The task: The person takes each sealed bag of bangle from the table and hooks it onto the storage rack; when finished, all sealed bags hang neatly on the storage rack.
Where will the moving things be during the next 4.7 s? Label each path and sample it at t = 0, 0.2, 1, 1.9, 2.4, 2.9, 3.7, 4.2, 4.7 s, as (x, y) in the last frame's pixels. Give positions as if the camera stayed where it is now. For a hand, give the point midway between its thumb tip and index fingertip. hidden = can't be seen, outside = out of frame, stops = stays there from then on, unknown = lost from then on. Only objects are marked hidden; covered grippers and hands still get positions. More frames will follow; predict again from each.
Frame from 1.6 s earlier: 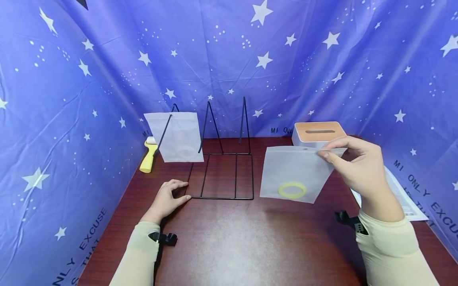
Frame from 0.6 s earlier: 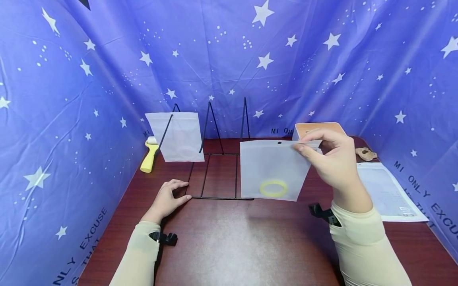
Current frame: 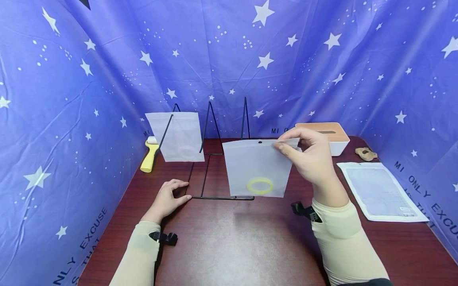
frosted bag with yellow bangle: (258, 168) (255, 169) (242, 171) (233, 174) (230, 176) (221, 176) (211, 176) (207, 176) (204, 175)
left hand: (192, 191) (191, 191) (193, 187) (212, 194) (209, 193) (200, 189) (193, 187) (188, 187) (186, 187)
right hand: (283, 143) (280, 145) (266, 149) (254, 153) (249, 156) (246, 158) (237, 161) (231, 160) (229, 158)

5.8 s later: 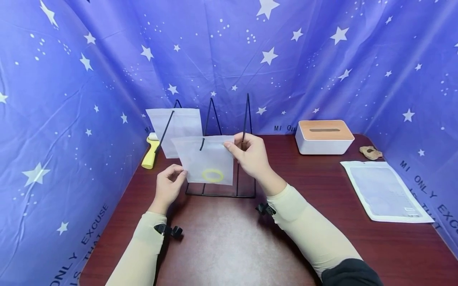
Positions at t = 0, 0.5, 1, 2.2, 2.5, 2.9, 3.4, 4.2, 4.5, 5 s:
frosted bag with yellow bangle: (206, 160) (207, 153) (210, 147) (211, 137) stops
left hand: (188, 172) (189, 164) (191, 158) (193, 148) (193, 147) (193, 147) (193, 147) (187, 162) (188, 171) (189, 181)
right hand: (231, 146) (232, 139) (233, 131) (233, 118) (233, 117) (233, 117) (235, 119) (259, 129) (273, 136) (299, 150)

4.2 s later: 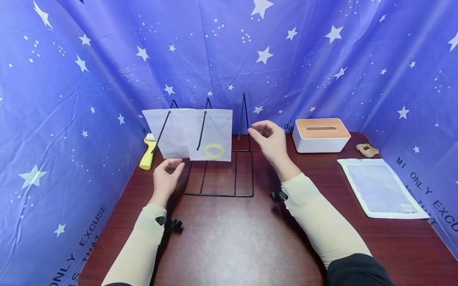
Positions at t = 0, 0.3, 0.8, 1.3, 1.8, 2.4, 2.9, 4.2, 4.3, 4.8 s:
white-bordered bag with pale bangle: (380, 188) (380, 188) (380, 188) (380, 188) (380, 188) (380, 188) (380, 188) (367, 191) (366, 192) (364, 195)
left hand: (184, 162) (186, 171) (186, 181) (186, 183) (186, 185) (187, 187) stops
right hand: (255, 128) (269, 135) (295, 148) (323, 163) (353, 165) (366, 173) (370, 181) (359, 194) (359, 195) (355, 200)

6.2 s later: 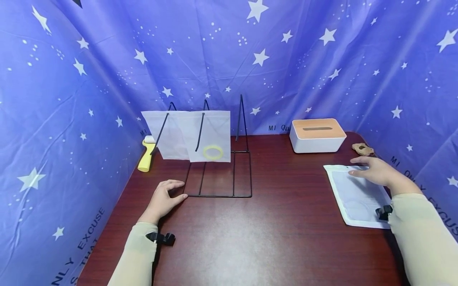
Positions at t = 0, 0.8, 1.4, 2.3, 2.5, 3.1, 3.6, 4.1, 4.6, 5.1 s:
right hand: (355, 167) (358, 174) (360, 173) (359, 177) (360, 177) (361, 176) (363, 168) (365, 166) (369, 163) (374, 163)

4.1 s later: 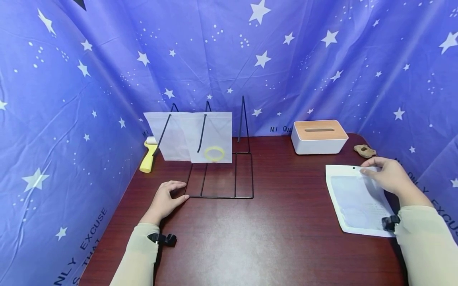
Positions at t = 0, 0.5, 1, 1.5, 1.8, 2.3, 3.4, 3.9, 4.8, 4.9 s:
white-bordered bag with pale bangle: (359, 199) (359, 196) (359, 195) (359, 191) (356, 189) (351, 184) (338, 173) (329, 173) (314, 168) (310, 167)
right hand: (367, 168) (372, 165) (376, 165) (383, 162) (384, 162) (386, 160) (374, 150) (365, 149) (348, 143) (343, 142)

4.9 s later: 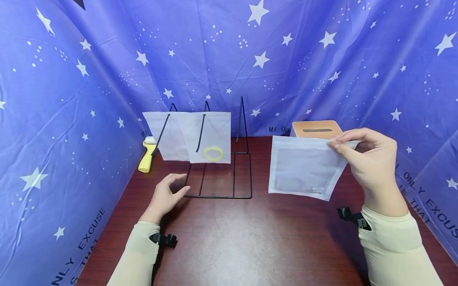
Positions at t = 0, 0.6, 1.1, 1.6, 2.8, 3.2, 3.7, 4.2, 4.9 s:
white-bordered bag with pale bangle: (308, 167) (290, 169) (276, 170) (258, 171) (241, 169) (238, 167) (236, 166) (236, 164) (237, 157)
left hand: (190, 182) (211, 182) (225, 182) (233, 187) (222, 183) (218, 183) (218, 182) (219, 180) (216, 168)
right hand: (340, 142) (322, 144) (306, 144) (282, 144) (272, 149) (268, 148) (265, 145) (264, 143) (264, 137)

